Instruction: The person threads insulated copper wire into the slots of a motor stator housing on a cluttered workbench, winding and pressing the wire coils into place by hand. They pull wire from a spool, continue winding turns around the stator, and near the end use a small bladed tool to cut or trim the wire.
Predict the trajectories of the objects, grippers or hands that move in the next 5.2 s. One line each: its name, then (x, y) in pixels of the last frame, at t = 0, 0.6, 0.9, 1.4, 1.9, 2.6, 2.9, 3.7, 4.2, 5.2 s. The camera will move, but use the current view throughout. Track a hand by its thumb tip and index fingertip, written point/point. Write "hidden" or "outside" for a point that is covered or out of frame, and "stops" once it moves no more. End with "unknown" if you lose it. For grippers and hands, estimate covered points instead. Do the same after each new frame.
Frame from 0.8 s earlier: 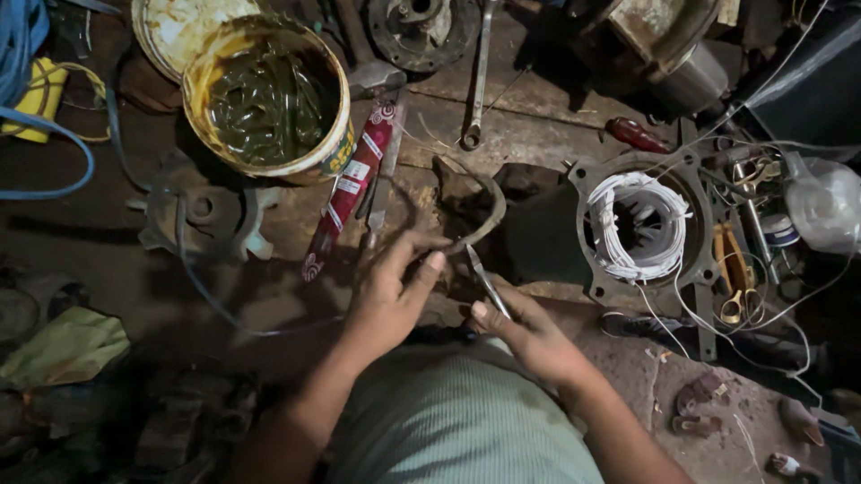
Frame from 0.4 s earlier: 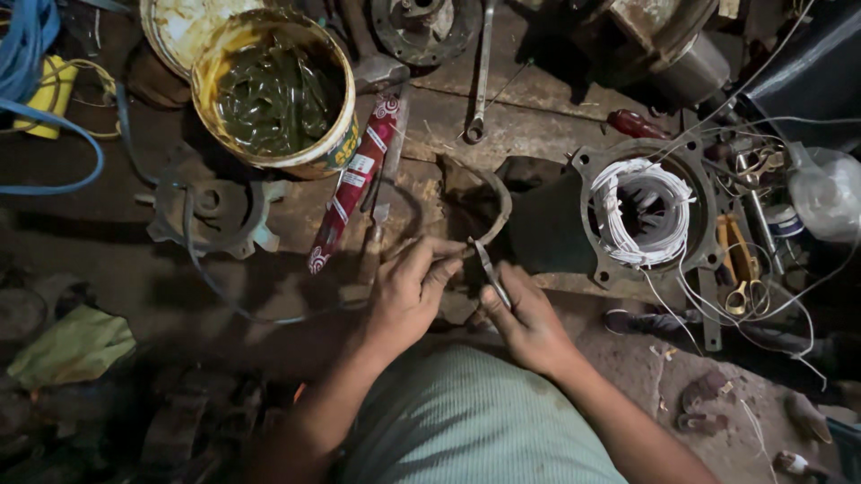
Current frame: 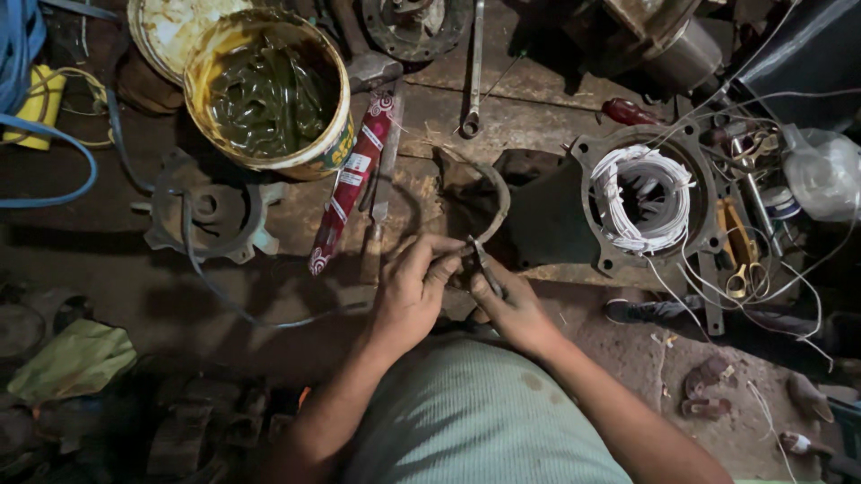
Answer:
metal cutting pliers: (484, 266) (458, 263) (460, 259) (447, 238) (453, 239) (477, 236) (464, 234) (451, 239) (454, 243) (627, 260)
long grey-blue electrical cable: (276, 325) (266, 335) (267, 319) (271, 326) (280, 330) (284, 322) (305, 306) (286, 321) (264, 337) (416, 327)
short curved cable end piece: (502, 192) (483, 196) (503, 184) (479, 173) (482, 171) (499, 182) (489, 178) (484, 192) (494, 172) (494, 172)
left hand: (457, 257)/(456, 249) (457, 276)/(433, 244) (461, 302)/(453, 258) (461, 276)/(454, 273) (473, 280)/(459, 268) (483, 282)/(447, 224) (478, 277)/(474, 268) (467, 263)/(461, 266) (454, 268)/(445, 259) (540, 338)/(514, 332)
right hand: (471, 284)/(464, 261) (451, 274)/(450, 262) (429, 269)/(435, 270) (420, 242)/(429, 259) (427, 239)/(439, 253) (446, 238)/(441, 246) (438, 240)/(440, 260) (424, 241)/(433, 259) (442, 265)/(447, 270) (695, 275)/(717, 255)

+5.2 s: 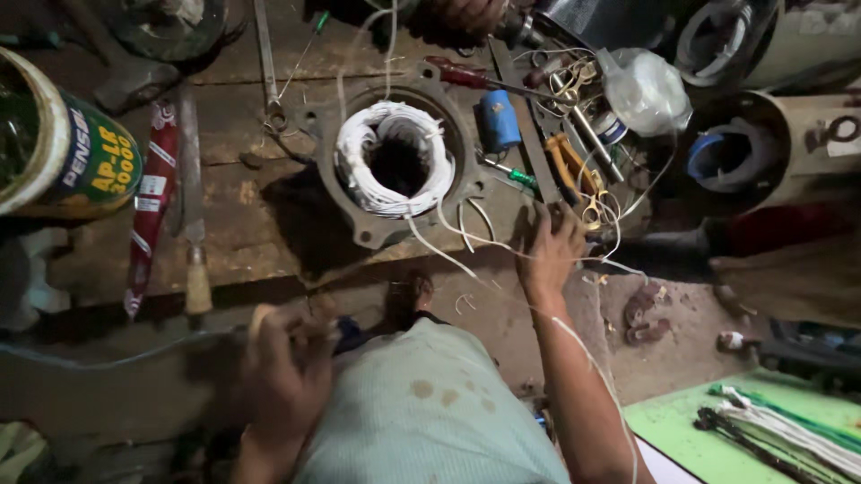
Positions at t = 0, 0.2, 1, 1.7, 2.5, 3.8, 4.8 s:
long grey-blue electrical cable: (148, 352) (174, 350) (233, 331) (140, 380) (51, 389) (19, 382) (11, 383)
flat dark knife blade: hidden hidden hidden (505, 218) (534, 290) (287, 295) (281, 258)
left hand: (326, 324)/(305, 323) (307, 347)/(311, 358) (336, 337)/(355, 344) (308, 319)/(338, 306) (272, 294)/(307, 284) (259, 286)/(290, 287) (262, 297)/(298, 285)
right hand: (525, 215)/(537, 190) (544, 220)/(549, 197) (515, 200)/(521, 169) (529, 238)/(516, 214) (544, 313)/(540, 303) (307, 363)/(307, 295) (297, 347)/(288, 271)

